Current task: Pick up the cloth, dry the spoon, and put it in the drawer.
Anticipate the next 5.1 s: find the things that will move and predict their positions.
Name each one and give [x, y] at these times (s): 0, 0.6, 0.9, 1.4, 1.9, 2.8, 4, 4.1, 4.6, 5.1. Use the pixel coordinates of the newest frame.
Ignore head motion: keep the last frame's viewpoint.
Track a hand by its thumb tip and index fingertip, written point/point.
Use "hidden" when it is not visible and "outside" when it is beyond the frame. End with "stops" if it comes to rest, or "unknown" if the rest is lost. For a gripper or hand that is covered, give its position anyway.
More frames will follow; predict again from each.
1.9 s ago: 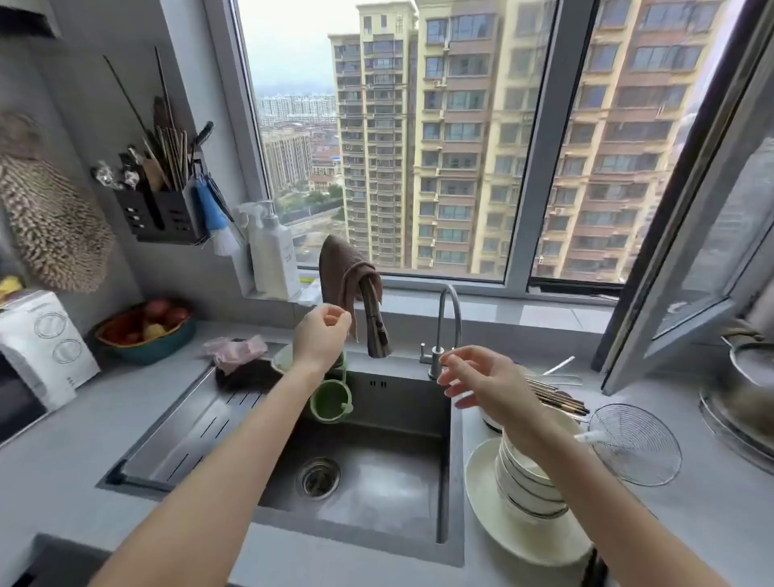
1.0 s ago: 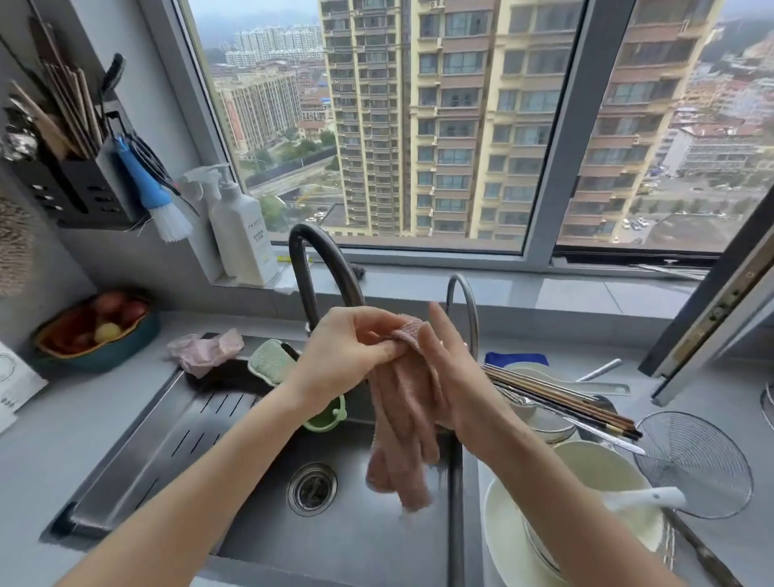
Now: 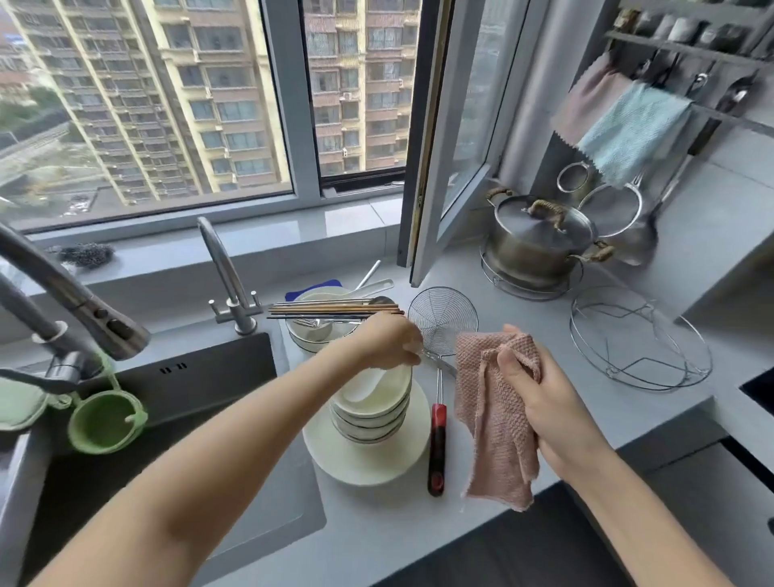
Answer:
pink dish cloth: [496, 414] [469, 390] [393, 353] [382, 360] [343, 364] [384, 342] hidden hidden hidden hidden
white ceramic soup spoon: [369, 380] [372, 343] [347, 326] [340, 358] [360, 311] [372, 375] outside hidden hidden hidden
left hand: [418, 359]/[416, 342] [347, 301]/[337, 309] [322, 320]/[321, 327] [327, 365]/[333, 388] [329, 347]/[334, 379] [352, 389]/[353, 421] outside unknown
right hand: [501, 350]/[496, 323] [482, 323]/[461, 322] [403, 293]/[385, 283] [373, 310]/[370, 288] [344, 332]/[352, 328] [388, 318]/[396, 317] unknown

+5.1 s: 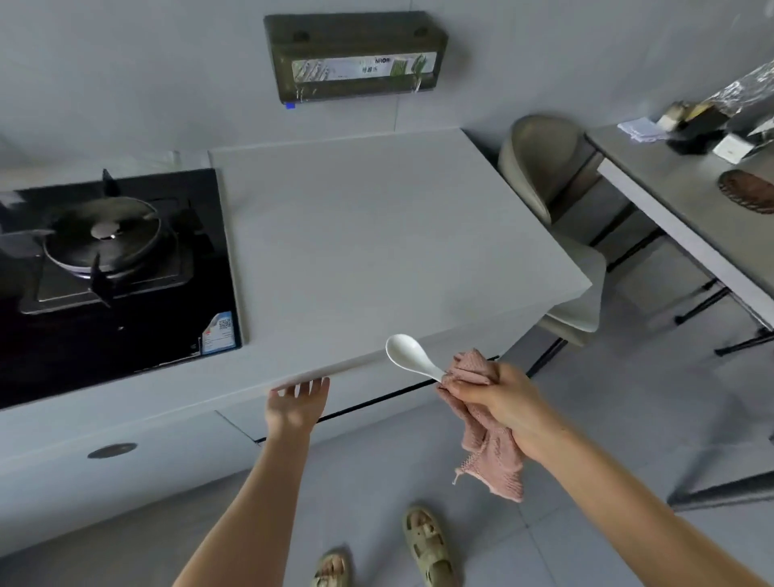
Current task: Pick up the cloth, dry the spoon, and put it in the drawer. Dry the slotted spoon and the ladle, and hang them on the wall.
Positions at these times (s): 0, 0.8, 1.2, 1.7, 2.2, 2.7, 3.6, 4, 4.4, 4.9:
pink dish cloth: [484, 426] [460, 405] [431, 460] [398, 481] [396, 453] [382, 439] [313, 503] outside hidden hidden
white ceramic soup spoon: [415, 358] [393, 386] [361, 438] [327, 447] [281, 417] hidden hidden hidden hidden hidden
pull-out dish rack drawer: [393, 375] [438, 412] [446, 482] [439, 496] [439, 496] [439, 496] [439, 496] [439, 496] hidden hidden
left hand: [287, 382]/[299, 369] [316, 471]/[328, 473] [346, 585]/outside [338, 452]/[342, 456] [277, 430]/[274, 429] [277, 411]/[280, 408] [209, 504]/[199, 513] unknown
right hand: [445, 391]/[444, 384] [420, 393]/[423, 385] [390, 449]/[391, 439] [358, 464]/[360, 455] [365, 440]/[368, 429] [352, 426]/[356, 417] [254, 499]/[264, 486] outside unknown

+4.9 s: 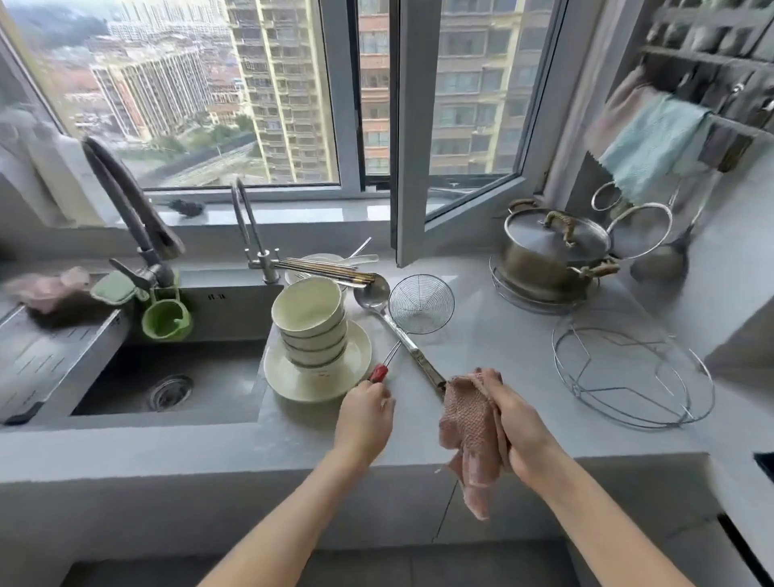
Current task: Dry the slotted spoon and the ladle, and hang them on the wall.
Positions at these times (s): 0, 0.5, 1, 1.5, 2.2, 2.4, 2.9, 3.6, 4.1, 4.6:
pink dish cloth: [473, 436] [480, 376] [470, 355] [437, 309] [421, 318] [434, 303] [468, 322] [457, 314] [458, 293] [429, 277]
steel ladle with wooden handle: [403, 339] [403, 331] [391, 319] [372, 339] [377, 331] [381, 314] [385, 306] [417, 321] [456, 301] [444, 288]
left hand: [387, 397]/[384, 404] [424, 348]/[410, 353] [401, 335]/[407, 333] [380, 356]/[387, 358] [378, 354]/[383, 362] [383, 338]/[391, 346] [397, 323]/[402, 332] [412, 337]/[423, 344] [401, 301]/[422, 335] [393, 284]/[406, 320]
right hand: [480, 366]/[458, 384] [485, 325]/[470, 341] [479, 309]/[461, 323] [448, 274]/[430, 278] [420, 316]/[410, 283] [436, 295]/[442, 269] [457, 302]/[486, 277] [456, 318]/[447, 293] [450, 279]/[446, 291] [433, 262]/[435, 285]

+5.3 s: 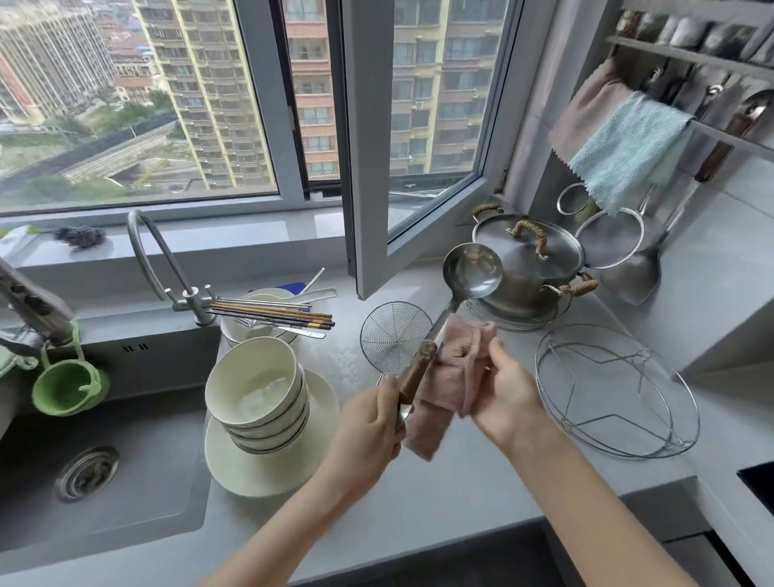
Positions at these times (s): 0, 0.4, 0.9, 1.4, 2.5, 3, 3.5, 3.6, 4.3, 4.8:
pink dish cloth: [451, 378] [458, 373] [488, 442] [642, 387] [600, 315] [642, 340] [659, 311] [721, 238] [559, 270] [672, 393]
steel ladle with wooden handle: [437, 329] [455, 342] [463, 384] [438, 351] [490, 337] [489, 320] [485, 291] [488, 286] [501, 312] [515, 320]
left hand: [390, 370]/[406, 416] [418, 374]/[413, 426] [451, 329]/[463, 337] [453, 304]/[472, 332] [521, 333]/[505, 356] [442, 342]/[439, 327] [447, 306]/[427, 305] [453, 307]/[442, 331] [455, 333]/[466, 369] [480, 329]/[478, 362]
right hand: [490, 331]/[457, 334] [442, 354]/[445, 338] [459, 424]/[459, 397] [634, 338]/[629, 326] [608, 240]/[565, 269] [651, 256]/[620, 277] [714, 245]/[689, 263] [721, 228]/[699, 240] [561, 269]/[565, 249] [713, 295]/[674, 239]

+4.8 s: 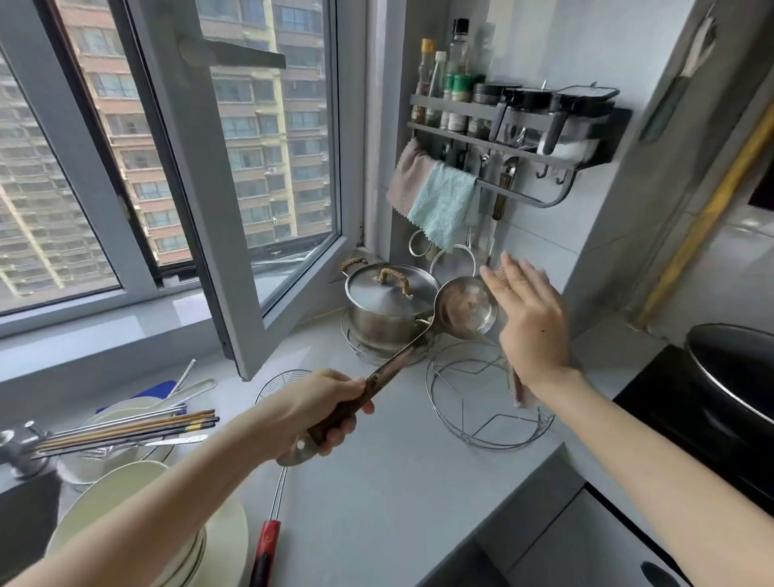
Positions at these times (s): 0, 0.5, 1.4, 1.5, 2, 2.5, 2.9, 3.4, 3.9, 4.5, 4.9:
pink dish cloth: [520, 385] [534, 392] [522, 309] [517, 296] [504, 282] [484, 311] [405, 368] [382, 405] [368, 392] [320, 359] [331, 339]
steel ladle with wooden handle: [393, 363] [477, 327] [538, 262] [535, 249] [522, 237] [490, 285] stops
wire skimmer with red and black handle: [283, 474] [283, 474] [283, 474] [283, 474] [283, 474] [283, 474] [283, 474] [278, 486] [285, 484] [326, 407] [305, 432]
left hand: [366, 379]/[373, 411] [443, 326]/[435, 346] [471, 204]/[471, 211] [471, 204]/[473, 209] [453, 214]/[455, 218] [407, 254]/[414, 257] [307, 377]/[315, 378] [298, 472]/[285, 440] [315, 443]/[312, 427] [332, 394]/[354, 402] [331, 388]/[337, 407]
right hand: [521, 304]/[487, 269] [450, 343]/[448, 334] [532, 250]/[528, 270] [530, 237]/[527, 260] [520, 223]/[518, 249] [508, 253]/[505, 261] [400, 301]/[400, 307] [362, 336]/[362, 343] [367, 329]/[375, 333] [310, 360]/[302, 348] [317, 354]/[313, 337]

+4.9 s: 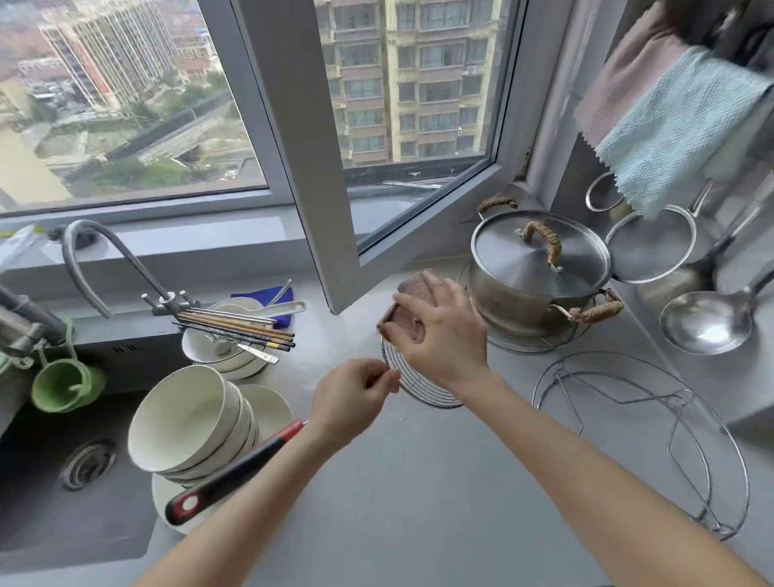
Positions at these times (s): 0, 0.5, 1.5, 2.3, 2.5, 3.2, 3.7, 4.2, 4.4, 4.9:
pink dish cloth: [411, 309] [430, 326] [522, 296] [458, 245] [472, 334] [475, 291] [485, 376] [528, 363] [530, 355] [580, 292]
wire skimmer with red and black handle: [387, 378] [403, 318] [389, 327] [403, 331] [394, 310] [464, 326] [468, 304] [496, 346] [515, 357] [550, 301]
left hand: [394, 366]/[391, 393] [400, 319]/[406, 344] [387, 320]/[395, 288] [416, 332]/[434, 321] [400, 306]/[413, 291] [416, 267]/[419, 275] [393, 219]/[403, 230] [414, 213]/[424, 226] [437, 267]/[426, 295] [442, 293]/[440, 301]
right hand: [385, 324]/[395, 298] [437, 301]/[431, 309] [500, 269]/[515, 261] [466, 274]/[443, 272] [486, 318]/[460, 296] [455, 280]/[488, 240] [469, 397]/[460, 358] [529, 377]/[528, 357] [541, 366]/[541, 351] [581, 303]/[597, 237]

